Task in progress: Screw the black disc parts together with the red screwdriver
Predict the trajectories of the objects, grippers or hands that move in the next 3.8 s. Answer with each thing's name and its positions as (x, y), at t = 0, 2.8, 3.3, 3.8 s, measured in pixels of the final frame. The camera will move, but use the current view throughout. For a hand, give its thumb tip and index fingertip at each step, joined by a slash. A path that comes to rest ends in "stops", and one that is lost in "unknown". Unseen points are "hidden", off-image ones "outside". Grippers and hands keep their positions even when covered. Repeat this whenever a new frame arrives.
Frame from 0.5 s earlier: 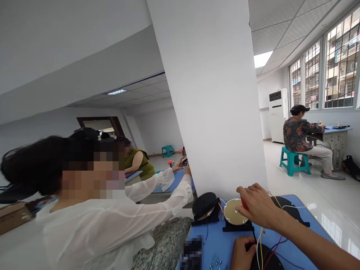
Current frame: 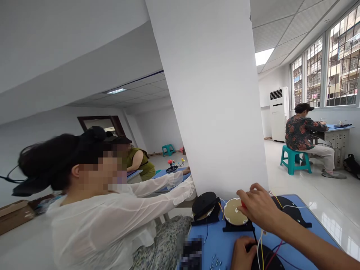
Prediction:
red-handled screwdriver: (245, 207) (306, 253) outside (302, 250)
right hand: (242, 204)/(238, 199) (308, 249)/(295, 230) outside (296, 249)/(283, 234)

